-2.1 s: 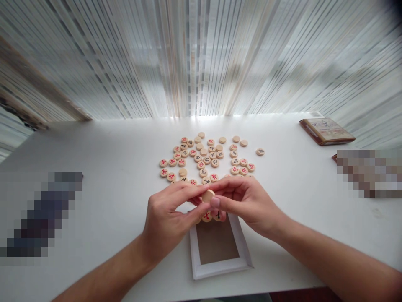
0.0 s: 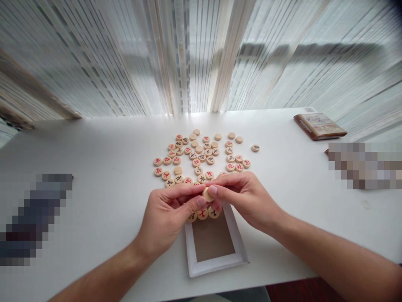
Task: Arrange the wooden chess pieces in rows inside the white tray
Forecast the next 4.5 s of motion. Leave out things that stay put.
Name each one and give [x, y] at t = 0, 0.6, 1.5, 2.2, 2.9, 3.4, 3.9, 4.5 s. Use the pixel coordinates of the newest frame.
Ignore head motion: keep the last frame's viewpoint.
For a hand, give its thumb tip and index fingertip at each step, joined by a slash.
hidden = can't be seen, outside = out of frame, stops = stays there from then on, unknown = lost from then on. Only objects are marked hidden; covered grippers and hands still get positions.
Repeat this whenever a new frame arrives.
round wooden chess piece with red 相: [208, 195] [207, 194] [204, 193] [203, 197] [227, 214] [224, 211] stops
left hand: [210, 200]/[208, 183] [208, 198]/[206, 185] [203, 193]/[202, 187] [199, 191]/[202, 178] [202, 199]/[206, 194] [207, 210]/[212, 200] [205, 209]/[211, 201] [163, 164]/[169, 165]
right hand: [204, 198]/[199, 187] [204, 206]/[200, 184] [205, 205]/[197, 187] [206, 203]/[198, 192] [232, 218]/[228, 219] [228, 214]/[225, 213] [228, 215]/[225, 215] [233, 143]/[231, 146]

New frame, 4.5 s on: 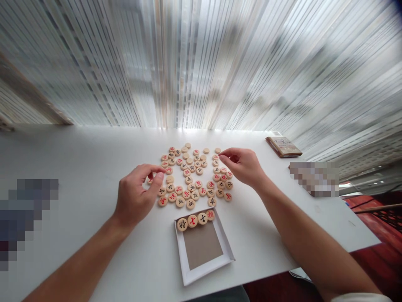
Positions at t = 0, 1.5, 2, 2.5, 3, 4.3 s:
round wooden chess piece with red 相: [172, 150] [172, 150] [172, 150] [172, 150] [174, 150] [192, 189]
left hand: [159, 173]/[164, 175] [148, 170]/[150, 170] [151, 170]/[153, 171] [163, 159]/[162, 156] [176, 152]/[173, 152] [198, 194]/[194, 182]
right hand: [220, 158]/[218, 160] [218, 174]/[215, 174] [215, 179]/[210, 180] [216, 177]/[211, 179] [214, 178]/[210, 180] [200, 196]/[196, 192]

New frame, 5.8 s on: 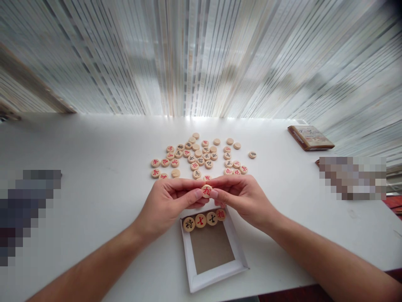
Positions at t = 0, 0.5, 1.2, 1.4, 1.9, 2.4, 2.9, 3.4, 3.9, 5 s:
left hand: [209, 191]/[209, 183] [207, 190]/[206, 182] [214, 200]/[213, 189] [211, 196]/[210, 187] [216, 198]/[213, 190] [217, 200]/[213, 190] [214, 200]/[213, 190] [213, 195]/[211, 188] [209, 191]/[208, 183] [211, 196]/[208, 186]
right hand: [207, 196]/[202, 186] [207, 198]/[205, 185] [207, 200]/[206, 192] [207, 202]/[204, 190] [207, 194]/[208, 198] [205, 201]/[208, 197] [204, 211]/[210, 196] [208, 193]/[204, 195] [210, 194]/[199, 182] [207, 202]/[208, 188]

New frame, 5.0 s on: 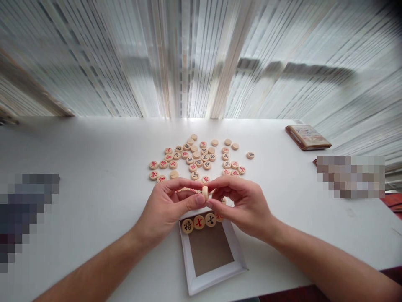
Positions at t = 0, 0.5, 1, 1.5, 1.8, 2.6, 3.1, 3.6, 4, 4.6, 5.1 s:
round wooden chess piece with red 相: [205, 193] [208, 194] [207, 193] [206, 192] [209, 198] [206, 194] [209, 195] [211, 197] [205, 190] [207, 199] [224, 203]
left hand: [209, 198]/[206, 188] [206, 193]/[214, 185] [207, 191]/[212, 183] [207, 199]/[206, 189] [205, 202]/[211, 198] [209, 199]/[206, 190] [210, 202]/[209, 192] [210, 202]/[211, 192] [206, 198]/[206, 184] [208, 196]/[219, 198] [188, 181]/[196, 184]
right hand: [205, 204]/[206, 190] [206, 202]/[204, 189] [206, 200]/[206, 190] [208, 197]/[203, 188] [204, 203]/[205, 192] [207, 206]/[204, 189] [209, 195]/[206, 189] [206, 204]/[206, 192] [209, 199]/[201, 180] [210, 206]/[200, 191] [226, 209]/[224, 205]

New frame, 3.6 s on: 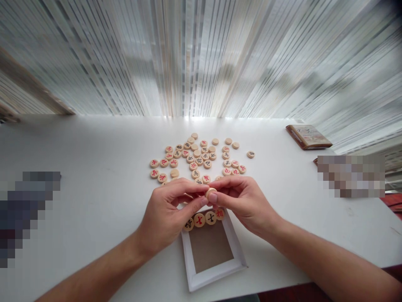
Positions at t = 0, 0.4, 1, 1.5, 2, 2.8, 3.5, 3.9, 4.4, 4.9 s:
round wooden chess piece with red 相: [211, 195] [206, 188] [207, 197] [224, 201] [221, 214] stops
left hand: [211, 199]/[212, 190] [206, 196]/[206, 182] [208, 194]/[219, 196] [189, 179]/[196, 182] [192, 181]/[196, 182] [141, 150]/[147, 153] [166, 166]/[169, 167] [164, 165]/[166, 166] stops
right hand: [206, 201]/[206, 190] [209, 197]/[202, 178] [210, 204]/[201, 189] [226, 207]/[224, 203] [225, 216]/[223, 216] [232, 162]/[236, 173] [230, 166]/[230, 173] [234, 160]/[233, 166] [239, 154]/[235, 155] [239, 155]/[235, 155]

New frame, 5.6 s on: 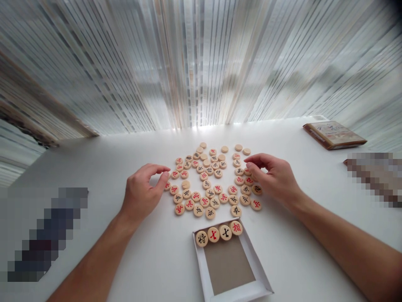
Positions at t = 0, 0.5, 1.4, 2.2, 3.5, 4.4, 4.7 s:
round wooden chess piece with black 象: [189, 158] [187, 157] [206, 191] [220, 203] [226, 211] [233, 225] [231, 220]
left hand: [167, 173]/[169, 173] [188, 158]/[187, 154] [210, 192]/[205, 185] [221, 205]/[219, 197] [230, 219]/[228, 199] [239, 232]/[240, 223] [233, 228]/[232, 215]
right hand: [248, 164]/[245, 165] [245, 171]/[240, 172] [234, 187]/[230, 189] [217, 211]/[223, 206] [226, 214]/[234, 230] [226, 216]/[239, 237] [223, 233]/[235, 236]

